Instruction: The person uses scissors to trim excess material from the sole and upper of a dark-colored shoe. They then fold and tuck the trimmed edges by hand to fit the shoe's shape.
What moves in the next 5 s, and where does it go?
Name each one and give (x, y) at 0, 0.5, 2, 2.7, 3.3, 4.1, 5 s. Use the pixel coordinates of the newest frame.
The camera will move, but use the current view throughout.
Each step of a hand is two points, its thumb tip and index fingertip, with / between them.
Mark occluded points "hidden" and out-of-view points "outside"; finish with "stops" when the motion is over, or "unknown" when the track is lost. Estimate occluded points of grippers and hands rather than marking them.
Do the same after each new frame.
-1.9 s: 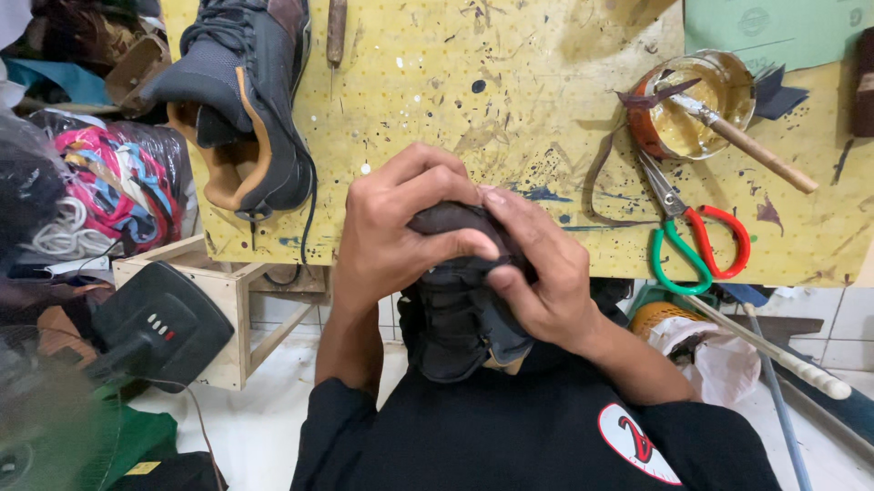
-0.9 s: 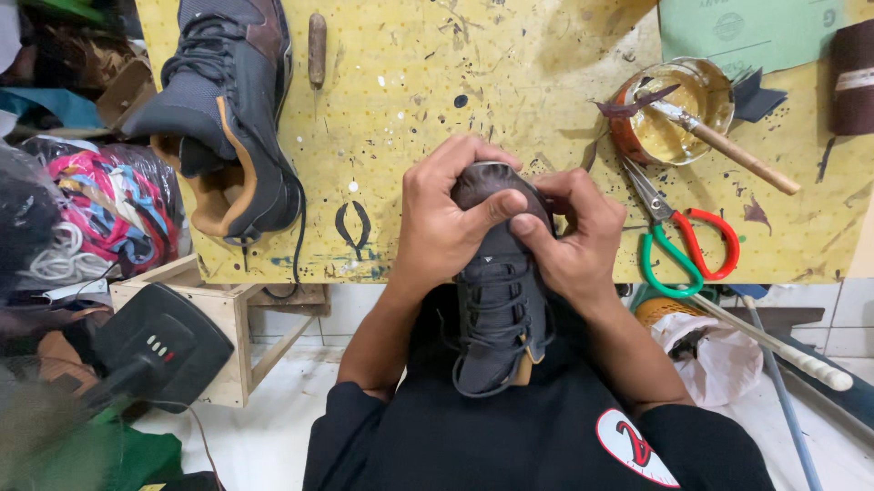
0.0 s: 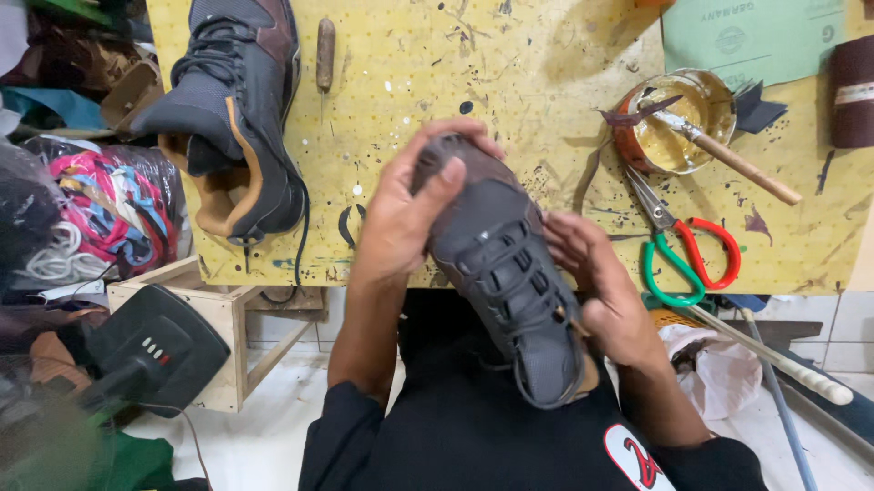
dark gray and brown lace-up shoe: (503, 259) (520, 253) (494, 289) (485, 292) (500, 287) (530, 274) (516, 310)
left hand: (464, 173)/(485, 135) (446, 220)/(446, 81) (509, 170)/(538, 140) (479, 196)/(523, 134) (493, 211)/(528, 160) (560, 277)/(511, 218) (537, 290)/(515, 193)
right hand: (596, 318)/(560, 219) (551, 318)/(548, 271) (513, 249)/(501, 235) (498, 256)/(502, 244) (538, 227)/(544, 215) (551, 255)/(521, 223) (498, 220)/(509, 199)

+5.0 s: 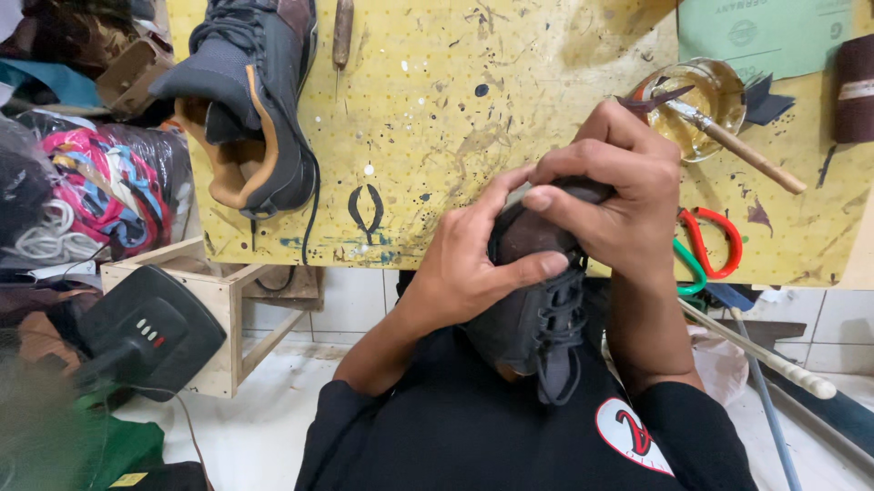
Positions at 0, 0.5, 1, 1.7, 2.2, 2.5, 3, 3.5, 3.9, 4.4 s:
dark gray and brown lace-up shoe: (535, 280) (520, 242) (503, 238) (497, 234) (491, 275) (512, 296) (526, 310) (534, 303) (537, 306) (537, 310)
scissors with red and green handles: (695, 239) (695, 239) (695, 239) (695, 239) (679, 214) (678, 215) (676, 230) (731, 278) (737, 276) (761, 284)
left hand: (558, 259)/(535, 167) (502, 182)/(514, 157) (516, 157)/(509, 117) (497, 144)/(494, 130) (501, 238)/(512, 179) (537, 285)/(510, 240) (565, 313)/(564, 292) (577, 299)/(582, 273) (572, 304)/(595, 276) (587, 302)/(608, 280)
right hand: (523, 187)/(533, 169) (556, 140)/(531, 102) (514, 135)/(515, 95) (568, 171)/(561, 139) (665, 255)/(680, 224) (678, 265)/(688, 218) (684, 282)/(700, 212) (700, 350)/(681, 243) (718, 344)/(686, 242) (741, 350)/(685, 239)

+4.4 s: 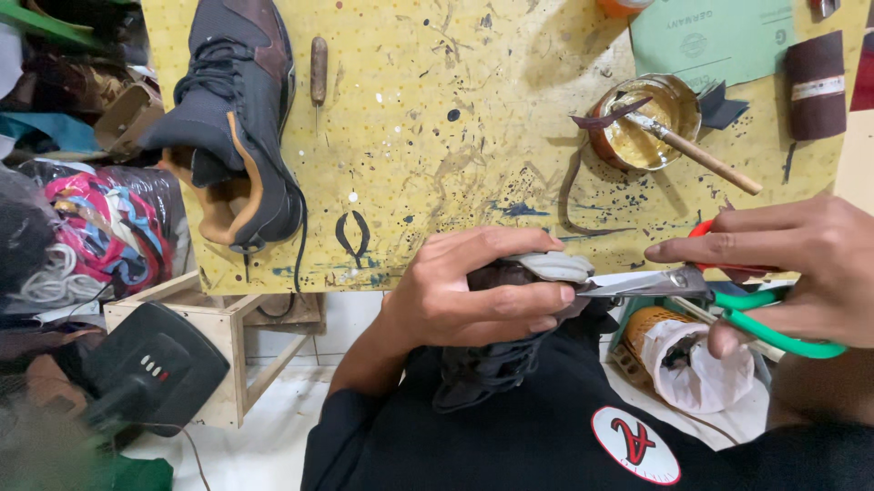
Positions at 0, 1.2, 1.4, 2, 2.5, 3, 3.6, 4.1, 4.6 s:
dark gray and brown lace-up shoe: (505, 327) (514, 331) (518, 331) (521, 332) (529, 332) (531, 331) (505, 315) (507, 302) (509, 299)
scissors with red and green handles: (710, 289) (725, 317) (725, 316) (727, 329) (740, 336) (726, 336) (636, 247) (585, 205) (584, 194)
left hand: (552, 317)/(567, 295) (572, 323)/(593, 306) (578, 322)/(602, 306) (587, 319)/(606, 311) (598, 315)/(617, 310) (605, 317)/(622, 310) (543, 303)/(553, 279) (533, 288)/(539, 216) (559, 305)/(542, 220)
right hand: (709, 351)/(650, 247) (714, 383)/(675, 280) (706, 375)/(672, 295) (703, 405)/(687, 287) (713, 396)/(709, 298) (696, 391)/(691, 303) (616, 278)/(640, 223) (597, 215)/(597, 186) (706, 196)/(690, 211)

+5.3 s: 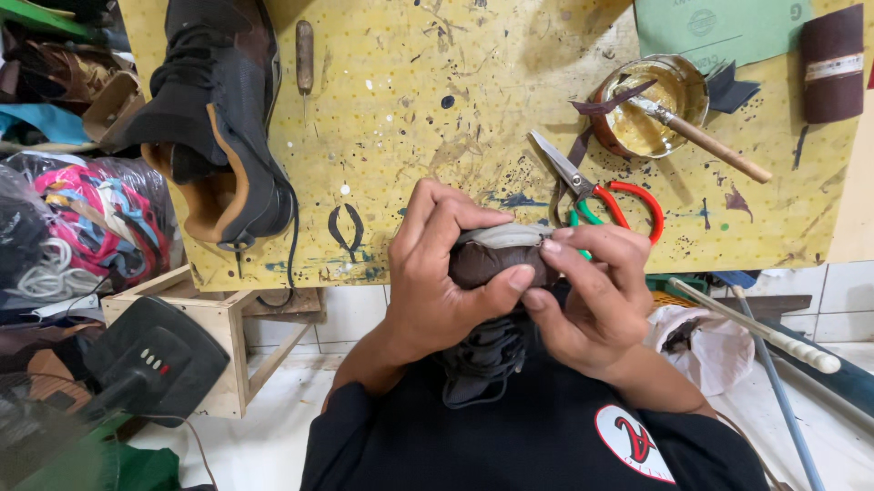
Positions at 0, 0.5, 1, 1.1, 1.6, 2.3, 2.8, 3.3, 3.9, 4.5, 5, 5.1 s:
left hand: (526, 266)/(502, 217) (514, 270)/(489, 218) (529, 289)/(497, 239) (539, 295)/(503, 245) (513, 303)/(478, 254) (514, 297)/(516, 289) (501, 303)/(481, 267) (518, 311)/(487, 293) (508, 298)/(492, 273) (506, 290)/(491, 284) (512, 296)/(484, 274) (517, 297)/(482, 274)
right hand: (531, 290)/(549, 248) (517, 292)/(534, 252) (557, 283)/(545, 262) (554, 270)/(560, 276) (525, 257)/(516, 239) (536, 268)/(516, 253) (515, 299)/(512, 271) (524, 291)/(520, 256) (526, 286)/(504, 248) (530, 282)/(511, 258) (527, 284)/(518, 260) (525, 283)/(519, 259)

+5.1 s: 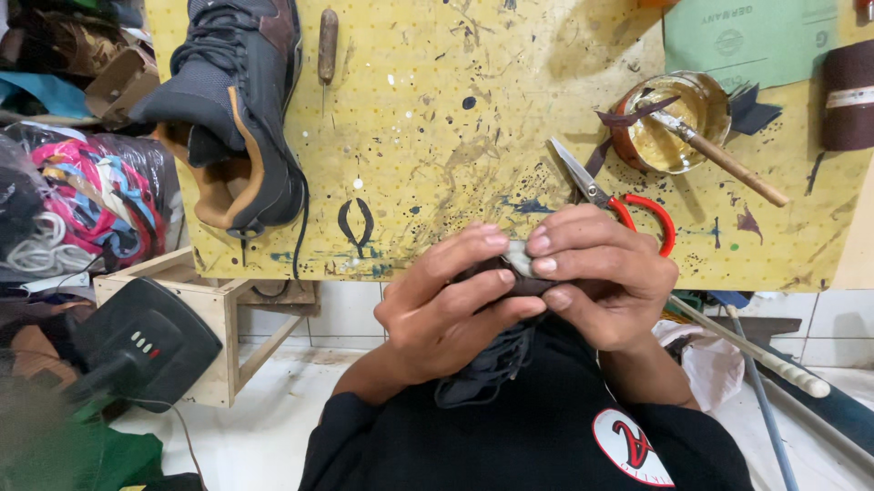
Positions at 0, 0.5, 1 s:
dark gray and brown lace-up shoe: (498, 314) (501, 310) (504, 295)
left hand: (540, 306)/(507, 281) (534, 299)/(509, 270) (536, 289)/(507, 252)
right hand: (548, 293)/(542, 268) (548, 290)/(541, 262) (552, 278)/(544, 247)

